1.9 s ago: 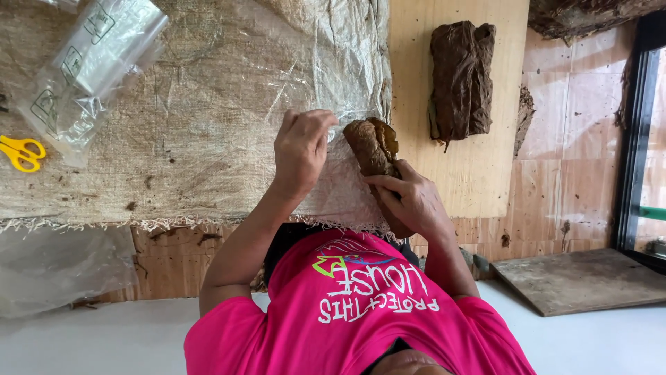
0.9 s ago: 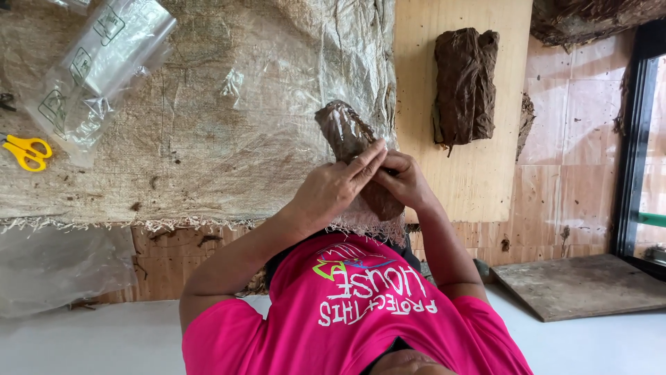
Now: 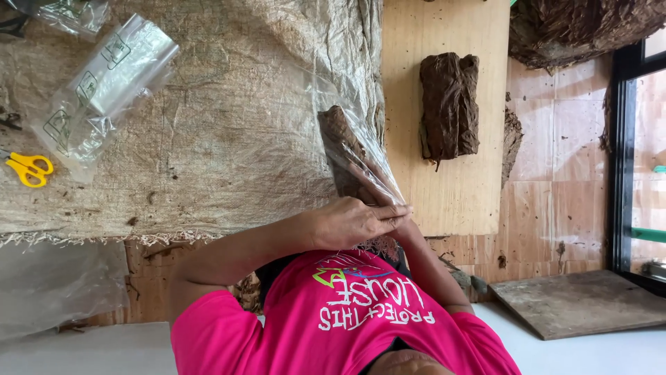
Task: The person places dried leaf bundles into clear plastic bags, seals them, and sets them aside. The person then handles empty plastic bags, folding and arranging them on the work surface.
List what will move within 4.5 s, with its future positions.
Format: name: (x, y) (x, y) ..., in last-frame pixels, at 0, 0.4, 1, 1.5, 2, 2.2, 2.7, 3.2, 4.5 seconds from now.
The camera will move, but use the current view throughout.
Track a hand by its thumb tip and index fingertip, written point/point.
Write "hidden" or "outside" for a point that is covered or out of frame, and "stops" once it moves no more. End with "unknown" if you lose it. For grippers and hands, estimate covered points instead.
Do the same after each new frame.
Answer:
rolled brown dried leaf bundle: (351, 156) (356, 143) (357, 147) (358, 150) (349, 132) (326, 96) (314, 86) (323, 100) (361, 188)
clear plastic bag: (351, 141) (349, 127) (361, 141) (362, 146) (357, 133) (333, 96) (324, 86) (328, 102) (365, 178)
left hand: (370, 226)/(406, 219) (395, 237)/(416, 234) (387, 161)/(342, 126) (377, 147)/(364, 141) (363, 134)/(355, 136) (334, 92)/(322, 90) (323, 90)/(312, 82) (319, 80)/(318, 77) (382, 150)/(388, 151)
right hand: (352, 190)/(348, 166) (364, 178)/(366, 156) (372, 177)/(367, 165) (369, 187)/(376, 168) (357, 153)/(369, 135) (367, 170)/(382, 128) (401, 186)/(459, 119) (388, 157)/(370, 137) (441, 133)/(427, 84)

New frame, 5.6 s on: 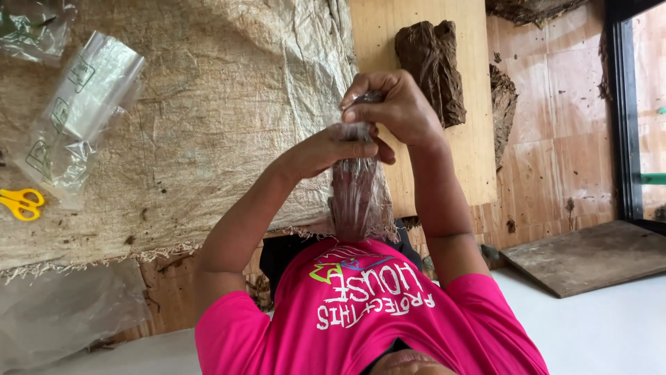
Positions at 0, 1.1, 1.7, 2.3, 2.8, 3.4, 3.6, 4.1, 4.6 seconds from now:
rolled brown dried leaf bundle: (354, 190) (339, 210) (304, 217) (236, 227) (252, 222) (355, 120) (349, 113) (341, 72) (361, 66)
clear plastic bag: (356, 179) (341, 201) (308, 212) (238, 228) (248, 222) (355, 126) (348, 118) (346, 72) (361, 66)
left hand: (387, 149)/(390, 147) (372, 141)/(363, 162) (365, 158)/(340, 174) (348, 255)/(325, 252) (357, 253)/(324, 249) (348, 182)/(361, 175) (322, 170)/(337, 163) (309, 111)/(313, 113) (305, 111)/(301, 112)
right hand: (337, 116)/(346, 105) (337, 124)/(344, 118) (362, 134)/(346, 119) (362, 261)/(357, 249) (379, 251)/(387, 242) (403, 193)/(393, 173) (396, 184)/(396, 169) (332, 115)/(333, 117) (330, 117)/(328, 120)

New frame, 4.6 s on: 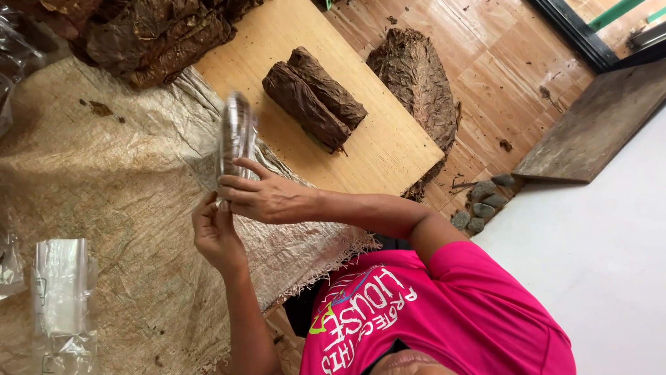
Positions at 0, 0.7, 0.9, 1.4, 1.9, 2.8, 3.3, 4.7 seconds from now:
rolled brown dried leaf bundle: (237, 144) (296, 237) (298, 237) (299, 221) (302, 236) (291, 248) (295, 247) (277, 229)
clear plastic bag: (237, 144) (298, 235) (301, 235) (300, 220) (304, 233) (294, 244) (297, 244) (279, 224)
left hand: (222, 204)/(220, 206) (252, 201)/(252, 202) (257, 197)/(259, 196) (253, 197)/(252, 194) (258, 201)/(257, 200) (252, 201)/(245, 201) (254, 202)/(247, 196) (224, 199)/(223, 192)
right hand: (233, 203)/(235, 205) (243, 208)/(244, 202) (243, 196)/(241, 200) (250, 188)/(247, 184) (259, 204)/(259, 198) (255, 199)/(242, 186) (255, 192)/(255, 192) (259, 224)/(233, 192)

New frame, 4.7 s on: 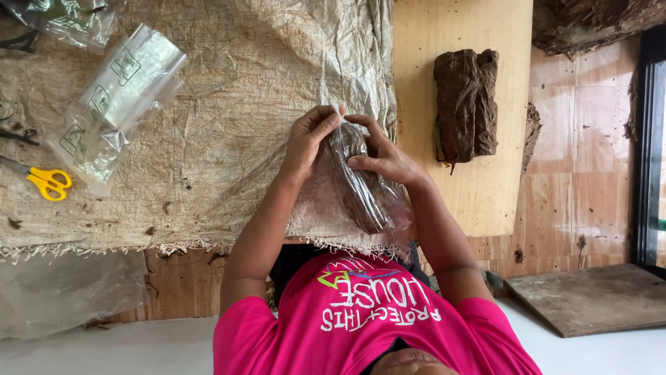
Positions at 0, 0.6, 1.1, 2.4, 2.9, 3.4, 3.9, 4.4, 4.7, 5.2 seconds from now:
rolled brown dried leaf bundle: (359, 179) (357, 146) (322, 99) (295, 97) (353, 209) hidden hidden hidden hidden hidden
clear plastic bag: (364, 177) (359, 146) (323, 99) (299, 100) (356, 211) hidden hidden hidden hidden hidden
left hand: (339, 117)/(341, 111) (330, 121)/(319, 90) (278, 92)/(260, 72) (253, 90)/(244, 95) (355, 173)/(346, 160) unknown
right hand: (351, 163)/(349, 118) (374, 150)/(358, 111) (393, 111)/(390, 111) (378, 122)/(386, 100) (383, 115)/(372, 111) (373, 125)/(365, 119) (374, 123)/(367, 117) (355, 136)/(352, 133) (357, 135)/(355, 131) (360, 130)/(357, 127)

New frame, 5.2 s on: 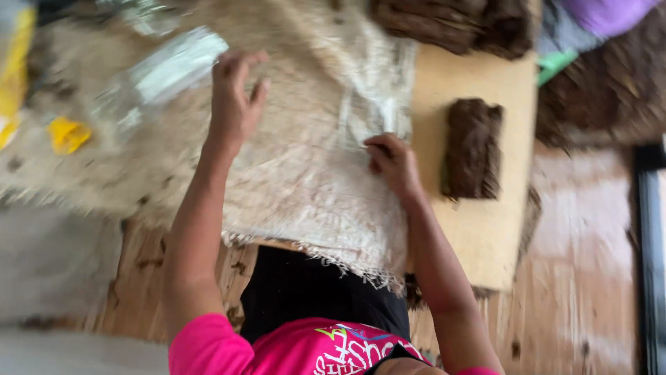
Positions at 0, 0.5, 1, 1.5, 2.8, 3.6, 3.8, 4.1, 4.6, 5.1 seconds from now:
clear plastic packet with green labels: (158, 81) (164, 77) (289, 134) (313, 134) (223, 82) (315, 115) (322, 120) (318, 131) (222, 97) (198, 66)
folded stack of clear plastic bags: (179, 65) (187, 61) (321, 138) (353, 135) (374, 120) (345, 145) stops
left hand: (262, 83)/(261, 59) (179, 91)/(165, 64) (296, 144)/(302, 138) (281, 143)/(268, 110) (181, 98)/(174, 96) (257, 119)/(231, 102) (258, 121)/(250, 106) (263, 141)/(263, 114) (187, 124)/(161, 86) (154, 92)/(140, 74)
right hand: (368, 147)/(366, 144) (368, 146)/(363, 143) (371, 149)/(361, 128) (374, 145)/(383, 131) (389, 142)/(396, 129) (369, 153)/(371, 159) (379, 146)/(377, 148) (383, 147)/(387, 144) (375, 149)/(371, 150) (375, 152)/(372, 151)

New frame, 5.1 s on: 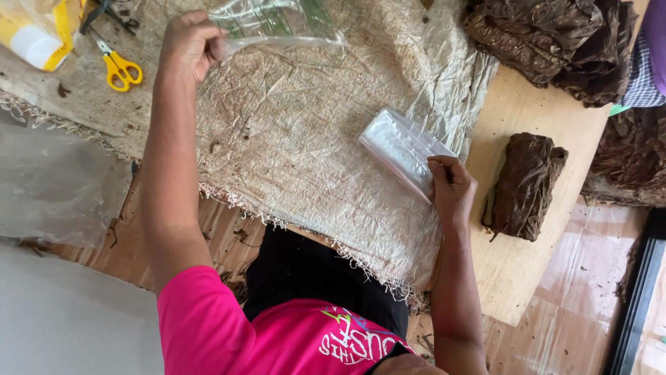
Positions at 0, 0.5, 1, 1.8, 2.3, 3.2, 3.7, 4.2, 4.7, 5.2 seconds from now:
clear plastic packet with green labels: (273, 23) (254, 8) outside (247, 6) stops
folded stack of clear plastic bags: (406, 152) (406, 152) (406, 152) (409, 150) (405, 156) (404, 188) (431, 159) (432, 157) (422, 145) (382, 173)
left hand: (220, 38)/(208, 14) (285, 42)/(269, 13) (299, 2)/outside (391, 139)/(385, 102) (379, 153)/(375, 111) (396, 160)/(401, 157) (407, 140)/(419, 105) (379, 102)/(409, 99) (392, 143)/(400, 126) (361, 159)/(378, 142)
right hand: (432, 163)/(429, 162) (428, 165)/(425, 162) (430, 163)/(427, 161) (422, 176)/(442, 149) (411, 184)/(449, 139) (426, 179)/(422, 166) (445, 169)/(447, 170) (458, 168)/(460, 188) (447, 161)/(445, 164) (402, 169)/(444, 137)

